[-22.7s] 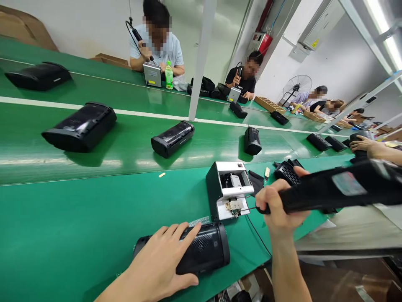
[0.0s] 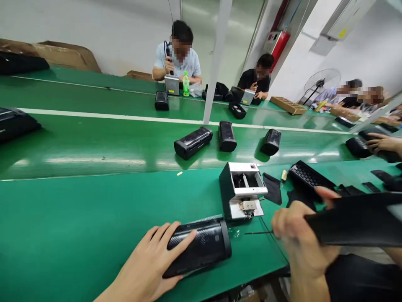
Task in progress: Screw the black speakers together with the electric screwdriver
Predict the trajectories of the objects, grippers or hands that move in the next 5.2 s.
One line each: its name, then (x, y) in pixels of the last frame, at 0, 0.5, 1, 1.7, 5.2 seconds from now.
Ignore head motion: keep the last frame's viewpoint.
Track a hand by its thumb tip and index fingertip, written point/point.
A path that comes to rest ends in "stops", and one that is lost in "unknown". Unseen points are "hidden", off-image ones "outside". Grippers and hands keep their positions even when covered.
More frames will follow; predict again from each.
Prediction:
black electric screwdriver: (349, 221) (307, 181) (284, 219) (386, 225) (332, 207)
left hand: (173, 269)/(194, 235) (173, 270)/(194, 235) (172, 279)/(195, 238) (172, 274)/(193, 237) (148, 241)/(164, 229)
right hand: (287, 210)/(307, 188) (251, 187)/(272, 159) (226, 214)/(238, 204) (310, 202)/(310, 211) (276, 200)/(299, 178)

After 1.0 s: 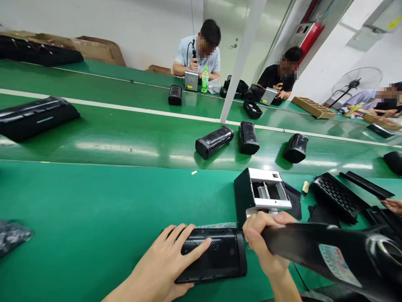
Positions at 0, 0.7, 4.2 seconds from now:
black electric screwdriver: (327, 250) outside outside
left hand: (181, 279)/(207, 242) (181, 273)/(204, 241) (163, 240)/(177, 229)
right hand: (247, 228)/(265, 219) (377, 241)/(368, 249) (315, 223)/(349, 202)

